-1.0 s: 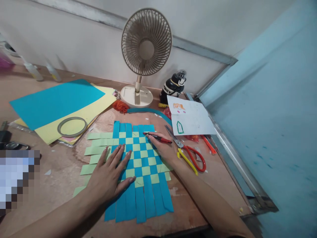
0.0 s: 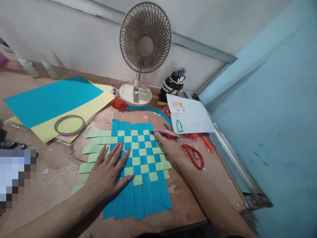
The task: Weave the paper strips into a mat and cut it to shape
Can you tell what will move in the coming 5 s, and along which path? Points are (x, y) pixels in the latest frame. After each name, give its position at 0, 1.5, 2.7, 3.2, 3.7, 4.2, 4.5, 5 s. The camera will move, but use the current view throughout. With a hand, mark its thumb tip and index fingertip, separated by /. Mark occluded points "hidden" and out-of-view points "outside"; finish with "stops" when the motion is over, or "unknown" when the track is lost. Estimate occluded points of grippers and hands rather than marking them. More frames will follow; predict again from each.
blue and green woven paper mat: (136, 158) (136, 158) (136, 158) (136, 158) (136, 158) (133, 162) (132, 160) (144, 155)
red and black pen: (166, 134) (185, 171) (183, 140) (182, 140) (185, 142) (179, 140) (166, 138) (245, 189)
left hand: (133, 175)/(131, 150) (129, 177)/(130, 151) (152, 166)/(152, 143) (152, 166)/(152, 144) (151, 166)/(152, 143) (129, 125)/(124, 115) (120, 130)/(114, 129) (106, 113)/(106, 115)
right hand: (156, 131)/(154, 132) (160, 151)/(153, 144) (161, 136)/(159, 139) (160, 137)/(158, 141) (161, 141)/(161, 148) (158, 133)/(158, 125) (150, 129)/(154, 124) (172, 124)/(175, 111)

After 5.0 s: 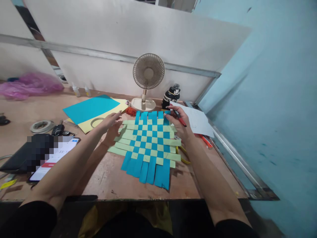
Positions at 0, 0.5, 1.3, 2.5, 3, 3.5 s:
red and black pen: (180, 119) (184, 120) (201, 156) (192, 153) stops
scissors with red and yellow handles: (180, 149) (180, 149) (180, 149) (181, 145) (191, 155) hidden
left hand: (124, 114)/(123, 117) (128, 123)/(126, 124) (118, 130)/(116, 126) (133, 172)/(131, 155) (129, 163)/(127, 151) (121, 160)/(119, 147)
right hand: (165, 116)/(168, 109) (170, 115)/(172, 109) (201, 153)/(190, 145) (183, 153)/(185, 143) (191, 159)/(196, 155) unknown

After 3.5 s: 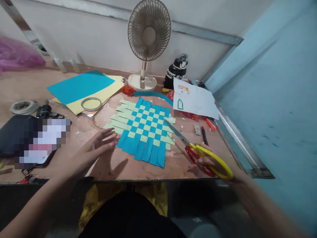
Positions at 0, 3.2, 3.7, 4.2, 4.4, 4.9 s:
blue and green woven paper mat: (146, 124) (134, 130) stops
scissors with red and yellow handles: hidden hidden hidden (161, 160) (164, 162) (190, 166)
left hand: (116, 143)/(115, 129) (121, 164)/(123, 159) (133, 158)/(136, 156) (132, 159)/(135, 158) (132, 158)/(135, 159) (134, 160)/(135, 155)

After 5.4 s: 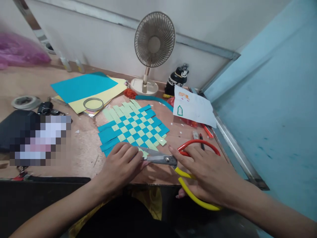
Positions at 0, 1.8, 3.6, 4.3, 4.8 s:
scissors with red and yellow handles: (177, 163) (174, 167) (186, 148) stops
left hand: (146, 158)/(142, 156) (84, 161)/(91, 148) (125, 166)/(141, 156) (146, 181)/(147, 184) (147, 186)/(148, 186)
right hand: (183, 174)/(170, 149) (180, 160)/(169, 182) (159, 199)/(161, 196) (242, 189)/(234, 193) (223, 155)/(233, 162)

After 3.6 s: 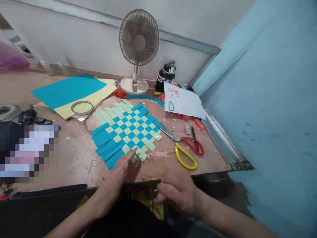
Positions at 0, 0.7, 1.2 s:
left hand: (121, 166)/(137, 155) (143, 179)/(145, 182) (145, 183)/(146, 183)
right hand: (157, 193)/(159, 191) (231, 173)/(225, 177) (213, 144)/(222, 150)

